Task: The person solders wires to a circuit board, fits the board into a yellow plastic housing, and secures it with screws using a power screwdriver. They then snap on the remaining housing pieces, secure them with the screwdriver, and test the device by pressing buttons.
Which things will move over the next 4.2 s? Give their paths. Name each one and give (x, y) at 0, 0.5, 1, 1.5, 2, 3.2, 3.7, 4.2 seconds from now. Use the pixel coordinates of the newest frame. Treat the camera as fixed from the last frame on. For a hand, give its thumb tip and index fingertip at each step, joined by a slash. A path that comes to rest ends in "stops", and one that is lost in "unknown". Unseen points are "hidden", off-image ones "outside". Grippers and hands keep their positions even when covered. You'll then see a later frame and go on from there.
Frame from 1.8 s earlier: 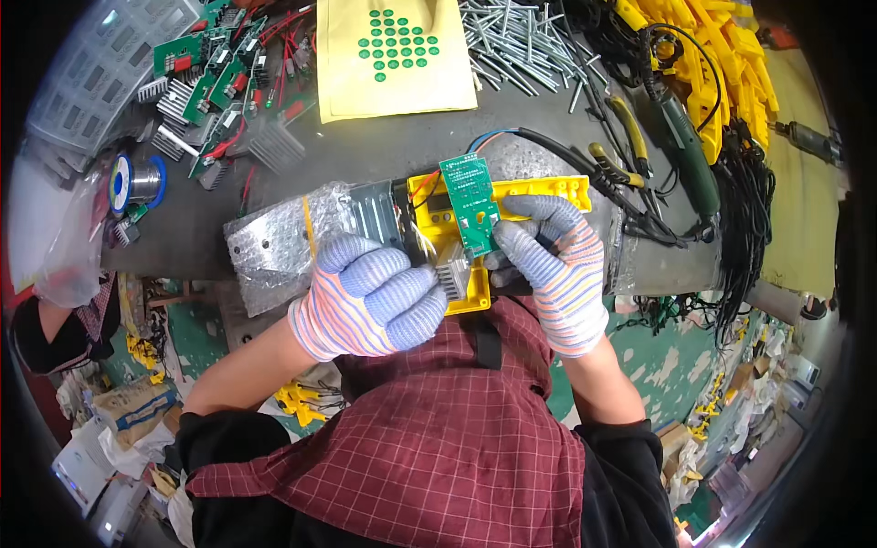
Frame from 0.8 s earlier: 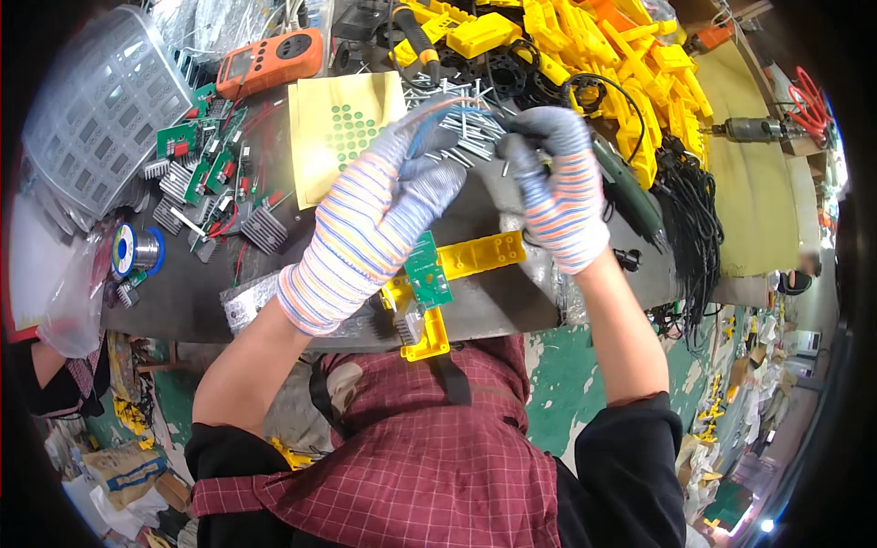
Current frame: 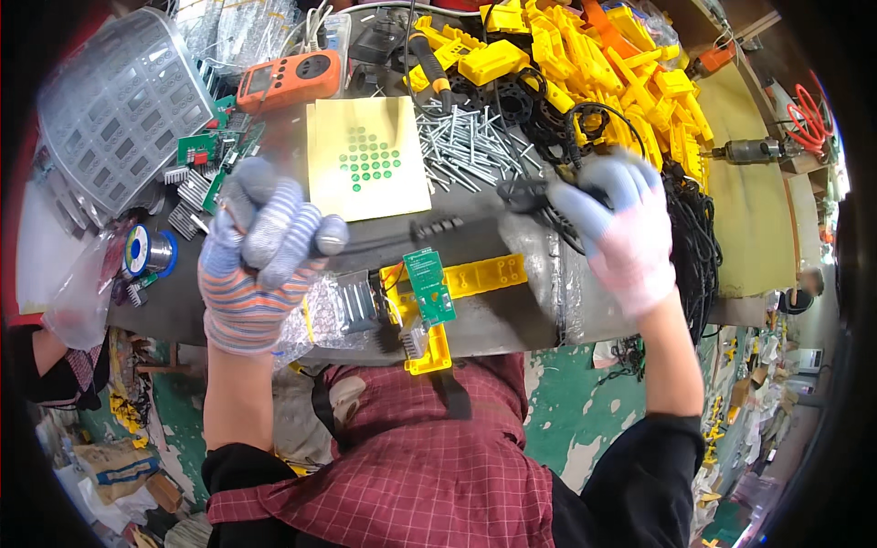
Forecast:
black power cord: (473, 216) (391, 153) (385, 162) (389, 168) (391, 183) stops
soldering iron with black and orange handle: (430, 66) (430, 66) (430, 66) (451, 74) (576, 235) (539, 239) (537, 237) (529, 242)
left hand: (208, 206)/(260, 191) (352, 209)/(359, 199) (378, 234)/(374, 220) (384, 250)/(384, 234) (397, 285)/(397, 270) (416, 287)/(414, 270) (414, 283)/(418, 264) (414, 281)/(419, 265)
right hand: (575, 216)/(559, 196) (469, 186)/(460, 155) (398, 227)/(405, 221) (467, 81)/(433, 27) (624, 201)/(609, 199) (579, 204)/(571, 202) (572, 200)/(568, 201) (569, 203)/(564, 204)

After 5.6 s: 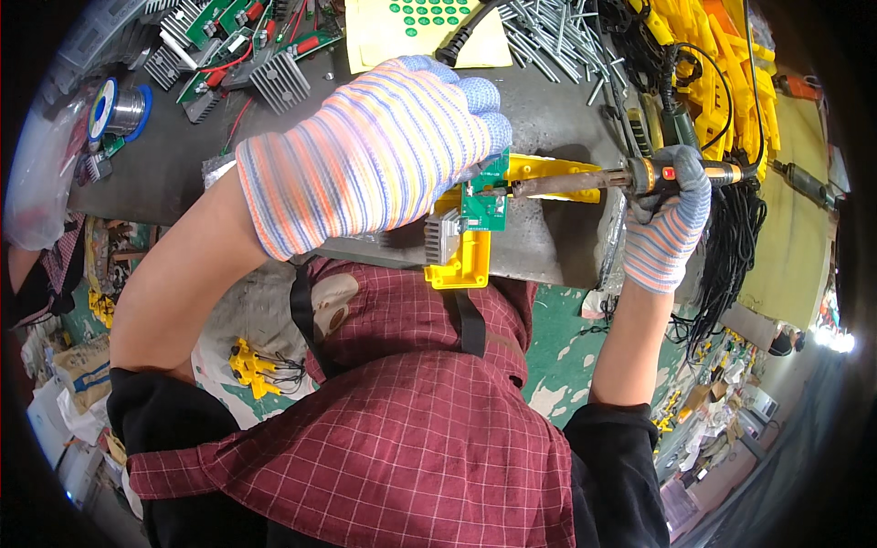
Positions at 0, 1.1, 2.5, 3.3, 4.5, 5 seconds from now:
black power cord: (460, 36) (466, 42) (493, 55) stops
soldering iron with black and orange handle: (633, 175) (636, 181) (617, 167) (620, 175) (649, 215) (641, 214)
left hand: (459, 163)/(473, 140) (397, 183)/(408, 145) (489, 193)/(500, 172) (485, 174)/(494, 158) (480, 183)/(488, 160) (481, 182)/(490, 161)
right hand: (689, 155)/(675, 153) (684, 160)/(672, 160) (665, 147)/(645, 147) (670, 155)/(652, 156) (698, 202)/(687, 192) (698, 208)/(688, 197)

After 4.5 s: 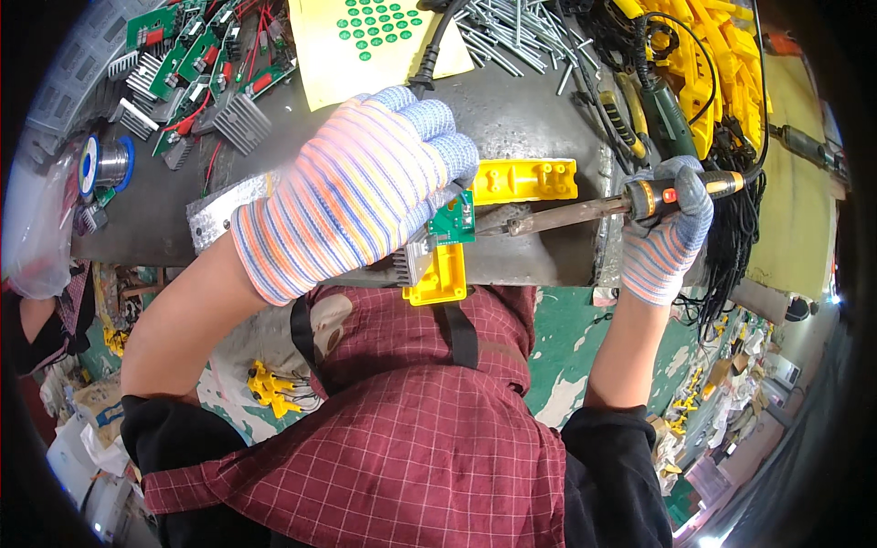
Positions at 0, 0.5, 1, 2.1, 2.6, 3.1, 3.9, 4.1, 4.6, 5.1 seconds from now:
soldering iron with black and orange handle: (633, 201) (624, 202) (616, 202) (618, 197) (619, 195) (607, 196) (595, 189) (595, 189) (582, 171) (583, 171)
left hand: (444, 195)/(448, 171) (445, 194)/(450, 172) (428, 200)/(445, 169) (410, 237)/(436, 219) (422, 228)/(437, 207) (424, 227)/(439, 204) (419, 225)/(433, 207) (424, 224)/(440, 204) (421, 230)/(436, 210) (418, 228)/(435, 210)
right hand: (685, 180)/(673, 170) (684, 187)/(673, 176) (676, 185)/(665, 175) (675, 178)/(666, 168) (676, 180)/(670, 168) (664, 171)/(656, 160) (644, 149)/(636, 147) (645, 148)/(640, 147) (625, 121)/(621, 134) (625, 122)/(623, 132)

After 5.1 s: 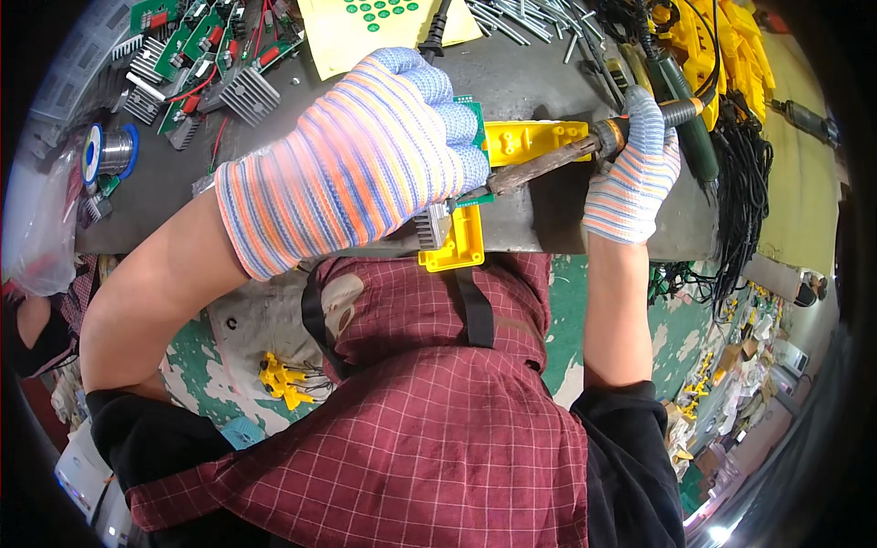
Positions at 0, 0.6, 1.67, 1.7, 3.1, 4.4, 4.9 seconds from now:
soldering iron with black and orange handle: (599, 140) (636, 156) (628, 151) (629, 151) (650, 174) (614, 134) (604, 126)
left hand: (438, 189)/(456, 171) (441, 191)/(456, 167) (374, 222)/(413, 192) (373, 227)/(412, 193) (456, 187)/(456, 171) (462, 182)/(468, 159) (460, 174)/(471, 151)
right hand: (637, 91)/(635, 102) (681, 114)/(674, 118) (685, 114)/(679, 120) (686, 112)/(681, 120) (709, 137)/(691, 138) (653, 99)/(641, 102) (641, 87)/(629, 90)

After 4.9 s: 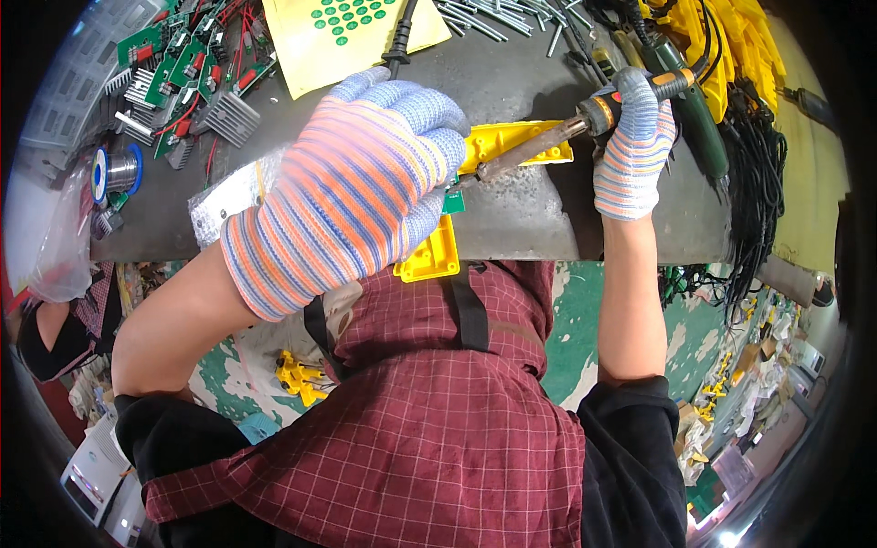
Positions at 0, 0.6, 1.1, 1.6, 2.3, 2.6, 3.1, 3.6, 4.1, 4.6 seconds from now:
green circuit board with heat sink: (454, 199) (454, 199) (454, 199) (447, 180) (438, 158) (454, 157) (447, 155) (439, 158) (432, 185) (428, 272)
black power cord: (401, 38) (399, 42) (403, 29) (403, 29) (403, 29) (403, 29) (403, 26) (391, 23) (394, 27) (389, 38)
soldering iron with black and orange handle: (586, 119) (654, 148) (686, 66) outside outside stops
left hand: (428, 185)/(437, 161) (425, 196)/(435, 168) (431, 204)/(435, 168) (452, 210)/(458, 174) (358, 151)/(384, 119) (373, 146)/(395, 113) (388, 133)/(391, 99) (390, 123)/(406, 100) (398, 120)/(411, 100) (398, 141)/(407, 116)
right hand: (629, 72)/(619, 77) (708, 102)/(688, 110) (759, 68)/(735, 64) outside (413, 286)/(389, 231) (415, 274)/(392, 218) (419, 285)/(390, 222) (433, 288)/(399, 231) (433, 301)/(403, 237) (442, 311)/(402, 258)

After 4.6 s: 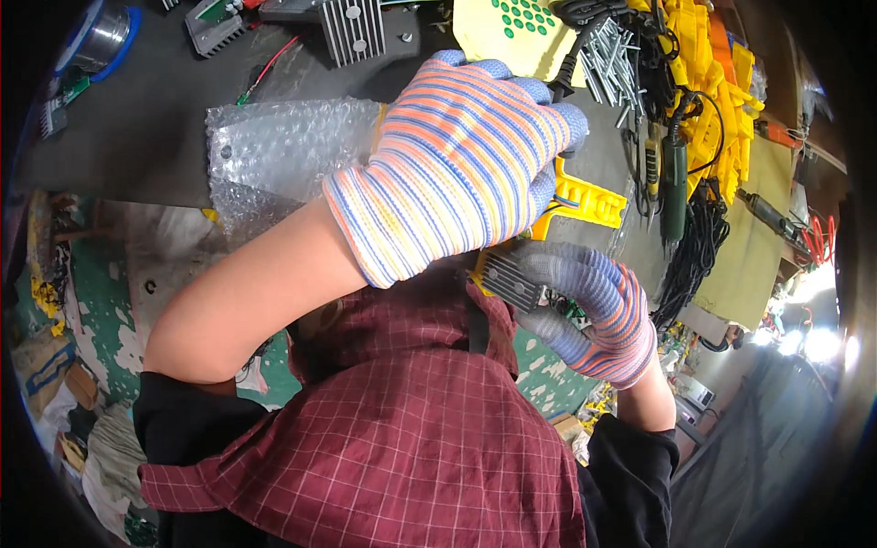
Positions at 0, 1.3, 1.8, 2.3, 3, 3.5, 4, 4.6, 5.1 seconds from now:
green circuit board with heat sink: (513, 281) (539, 226) (542, 229) (536, 236) (548, 197) (556, 168) (556, 168) (556, 168) (527, 179)
yellow tool housing with bubble-wrapped metal plate: (551, 205) (552, 180) (556, 176) (558, 182) (608, 162) (570, 169) (552, 175) (559, 178) (533, 178)
left hand: (531, 154)/(545, 136) (432, 187)/(500, 130) (437, 187)/(504, 126) (437, 175)/(508, 127) (539, 46)/outside (658, 305)/(653, 289) (646, 283)/(643, 267) (460, 191)/(524, 134) (468, 188)/(520, 153)
right hand: (522, 319)/(523, 267) (535, 291)/(548, 234) (531, 288)/(548, 229) (521, 283)/(544, 236) (486, 262)/(487, 188) (397, 201)/(430, 96) (410, 191)/(428, 110) (593, 183)/(601, 167) (554, 184)/(558, 158)

